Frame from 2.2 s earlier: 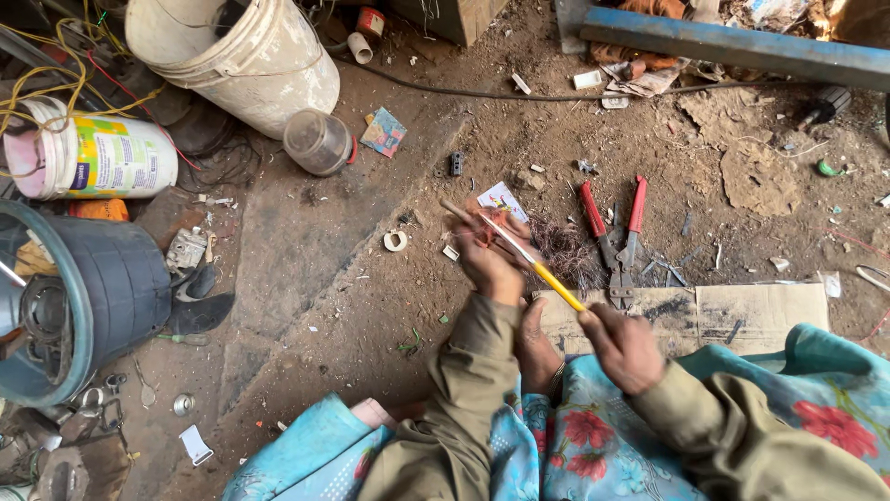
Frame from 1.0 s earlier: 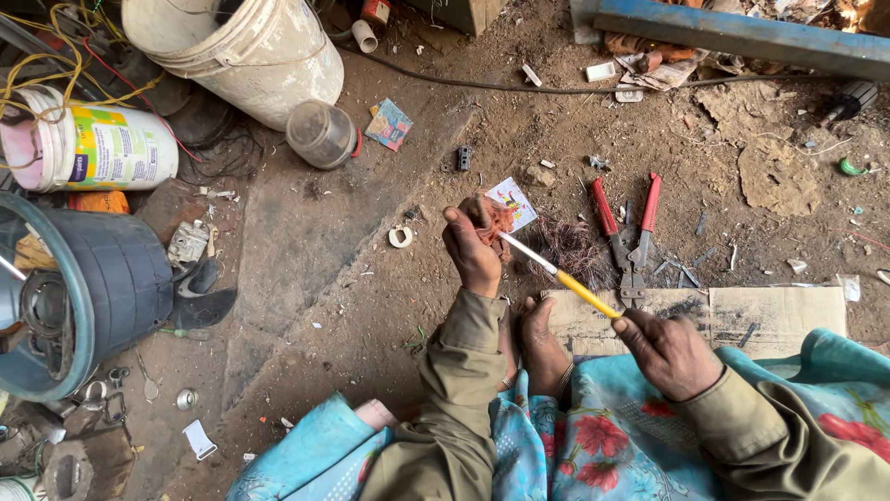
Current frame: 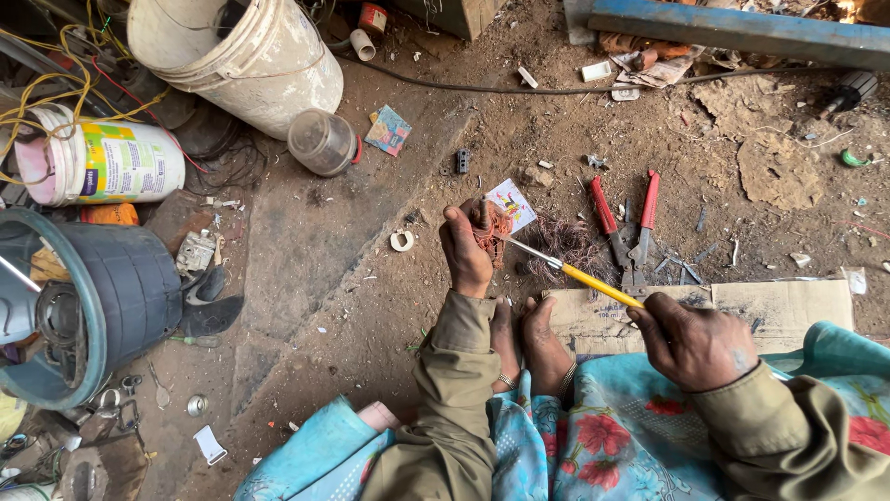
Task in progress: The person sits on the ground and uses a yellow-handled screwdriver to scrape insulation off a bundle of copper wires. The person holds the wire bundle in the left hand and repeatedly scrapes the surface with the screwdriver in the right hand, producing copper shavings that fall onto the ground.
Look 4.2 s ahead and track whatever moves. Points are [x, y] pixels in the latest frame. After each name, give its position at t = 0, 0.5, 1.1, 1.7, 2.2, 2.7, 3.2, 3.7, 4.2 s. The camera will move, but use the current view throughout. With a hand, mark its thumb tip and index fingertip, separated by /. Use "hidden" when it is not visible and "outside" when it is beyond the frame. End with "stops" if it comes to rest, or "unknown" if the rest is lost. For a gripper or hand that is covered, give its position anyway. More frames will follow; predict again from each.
yellow-handled screwdriver: [572, 271] [574, 269] [550, 281] [559, 278] [565, 277] [563, 276] [566, 277] [550, 279] [571, 272]
left hand: [446, 211]/[486, 227] [458, 212]/[488, 232] [437, 228]/[481, 224] [430, 216]/[476, 218] [441, 215]/[476, 232] [433, 212]/[480, 228] [445, 224]/[481, 239] [457, 234]/[501, 231] [431, 222]/[484, 214]
right hand: [633, 315]/[652, 321] [634, 312]/[652, 319] [585, 322]/[592, 333] [614, 316]/[628, 323] [624, 318]/[642, 320] [622, 317]/[638, 319] [623, 316]/[640, 320] [598, 320]/[605, 323] [625, 315]/[631, 320]

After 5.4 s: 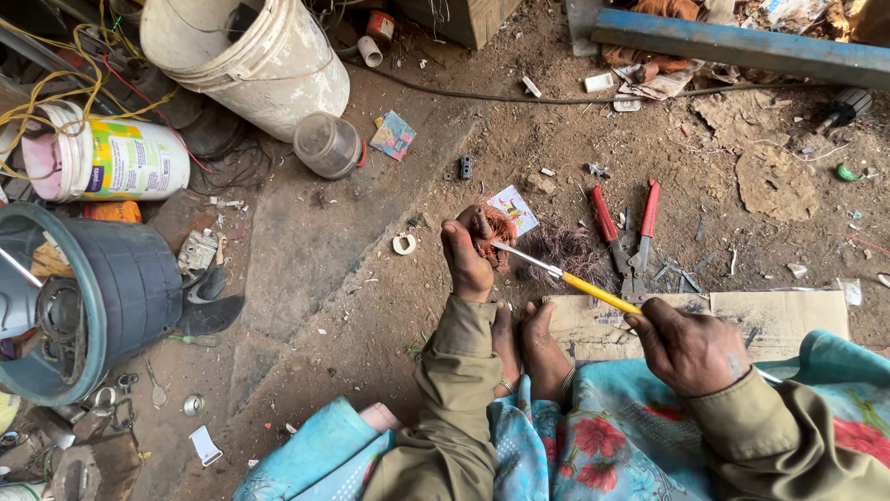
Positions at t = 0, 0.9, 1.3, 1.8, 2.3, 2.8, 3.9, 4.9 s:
yellow-handled screwdriver: [572, 280] [555, 289] [566, 272] [567, 287] [548, 284] [528, 265] [558, 253] [555, 288]
copper wire bundle on a metal shaft: [491, 232] [486, 234] [508, 242] [488, 243] [478, 233] [518, 249] [507, 233] [484, 224]
left hand: [445, 226]/[487, 235] [446, 234]/[483, 237] [455, 224]/[496, 233] [450, 237]/[485, 238] [438, 228]/[481, 233] [461, 219]/[496, 214] [462, 213]/[499, 234] [443, 234]/[482, 216]
right hand: [632, 319]/[649, 324] [599, 334]/[604, 336] [611, 324]/[614, 320] [628, 335]/[642, 343] [595, 329]/[605, 335] [567, 307]/[573, 315] [597, 298]/[601, 320] [607, 330]/[612, 336]

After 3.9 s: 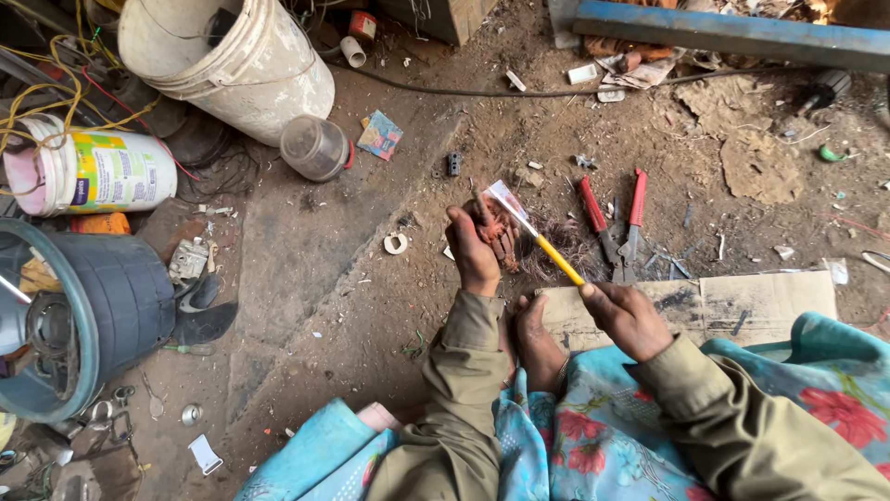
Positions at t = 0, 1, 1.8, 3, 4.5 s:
yellow-handled screwdriver: [547, 246] [544, 281] [554, 274] [524, 282] [546, 276]
copper wire bundle on a metal shaft: [494, 228] [470, 221] [463, 230] [453, 231] [469, 232]
left hand: [447, 210]/[486, 230] [429, 233]/[468, 212] [422, 231]/[455, 233] [402, 228]/[441, 233] [434, 225]/[465, 225]
right hand: [586, 290]/[591, 312] [597, 322]/[602, 327] [612, 316]/[625, 320] [562, 318]/[574, 328] [596, 315]/[611, 322]

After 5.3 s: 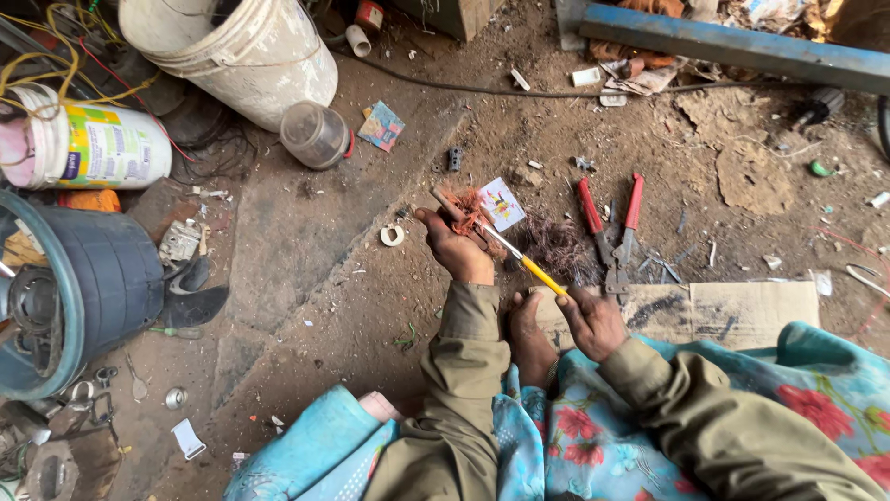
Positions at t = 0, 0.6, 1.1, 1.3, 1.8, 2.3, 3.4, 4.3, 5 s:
yellow-handled screwdriver: [531, 266] [547, 279] [545, 283] [547, 270] [569, 257] [552, 284] [535, 273] [552, 284] [543, 281]
copper wire bundle on a metal shaft: [464, 214] [450, 223] [457, 224] [470, 226] [488, 232] [456, 233] [481, 235] [474, 240] [472, 239]
left hand: [432, 211]/[462, 210] [402, 220]/[438, 232] [407, 219]/[444, 229] [432, 222]/[472, 219] [440, 224]/[477, 235] [413, 227]/[445, 230] [440, 223]/[474, 242] [448, 232]/[470, 215] [440, 225]/[462, 225]
right hand: [557, 302]/[559, 305] [602, 319]/[609, 320] [593, 319]/[599, 321] [593, 309]/[600, 310] [614, 299]/[619, 308] [612, 319]/[627, 322] [580, 318]/[585, 326] [609, 323]/[626, 330] [604, 322]/[624, 329]

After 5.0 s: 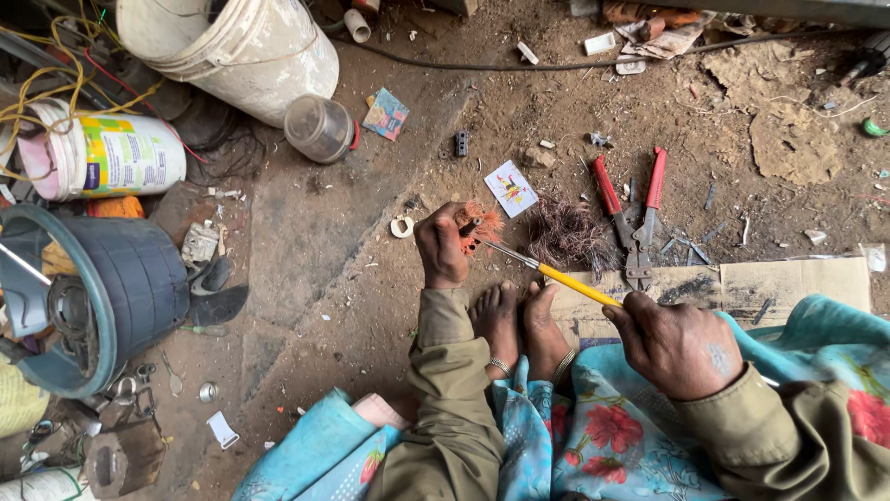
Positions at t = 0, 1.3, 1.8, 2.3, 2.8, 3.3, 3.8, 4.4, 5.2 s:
yellow-handled screwdriver: [549, 271] [552, 270] [539, 259] [528, 252] [546, 264] [553, 273] [552, 276] [560, 259] [539, 268]
copper wire bundle on a metal shaft: [476, 228] [472, 225] [462, 212] [481, 219] [463, 216] [469, 223] [467, 224] [467, 212] [460, 216]
left hand: [440, 216]/[468, 214] [435, 224]/[464, 219] [429, 220]/[460, 223] [447, 210]/[485, 210] [411, 218]/[449, 215] [436, 224]/[459, 203] [442, 235]/[457, 202] [433, 222]/[459, 194] [429, 217]/[459, 222]
right hand: [613, 315]/[637, 321] [608, 311]/[622, 315] [589, 304]/[609, 313] [564, 301]/[574, 304] [599, 305]/[612, 304] [611, 313]/[623, 315] [610, 313]/[622, 314] [613, 299]/[623, 298] [593, 310]/[611, 315]

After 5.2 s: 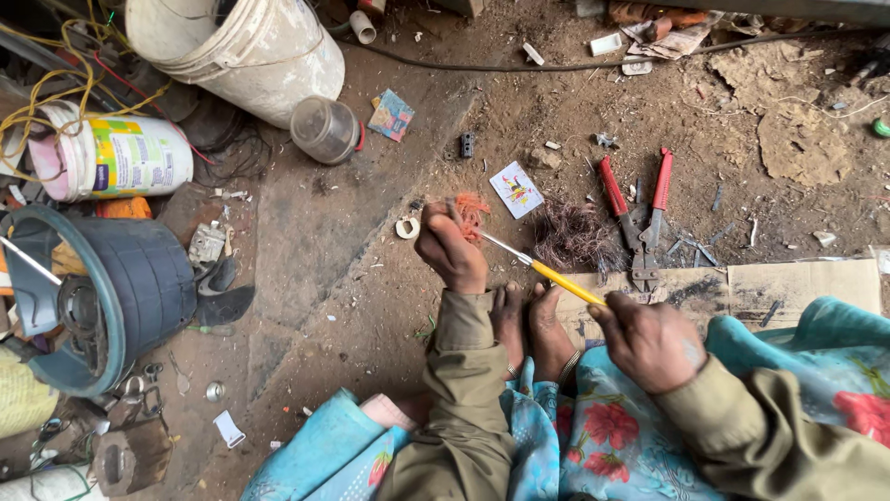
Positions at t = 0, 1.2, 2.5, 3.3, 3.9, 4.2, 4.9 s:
yellow-handled screwdriver: [542, 270] [559, 270] [542, 275] [529, 272] [558, 259] [555, 268] [551, 268]
copper wire bundle on a metal shaft: [463, 218] [461, 227] [466, 227] [457, 225] [454, 228] [447, 227] [456, 228]
left hand: [433, 220]/[462, 225] [420, 228]/[453, 226] [434, 232]/[465, 207] [422, 221]/[462, 218] [406, 231]/[437, 233] [395, 233]/[428, 232] [415, 234]/[445, 240]
right hand: [597, 312]/[614, 317] [612, 307]/[627, 309] [592, 318]/[608, 324] [558, 304]/[567, 311] [608, 295]/[623, 301] [602, 302]/[613, 304] [599, 303]/[613, 307]

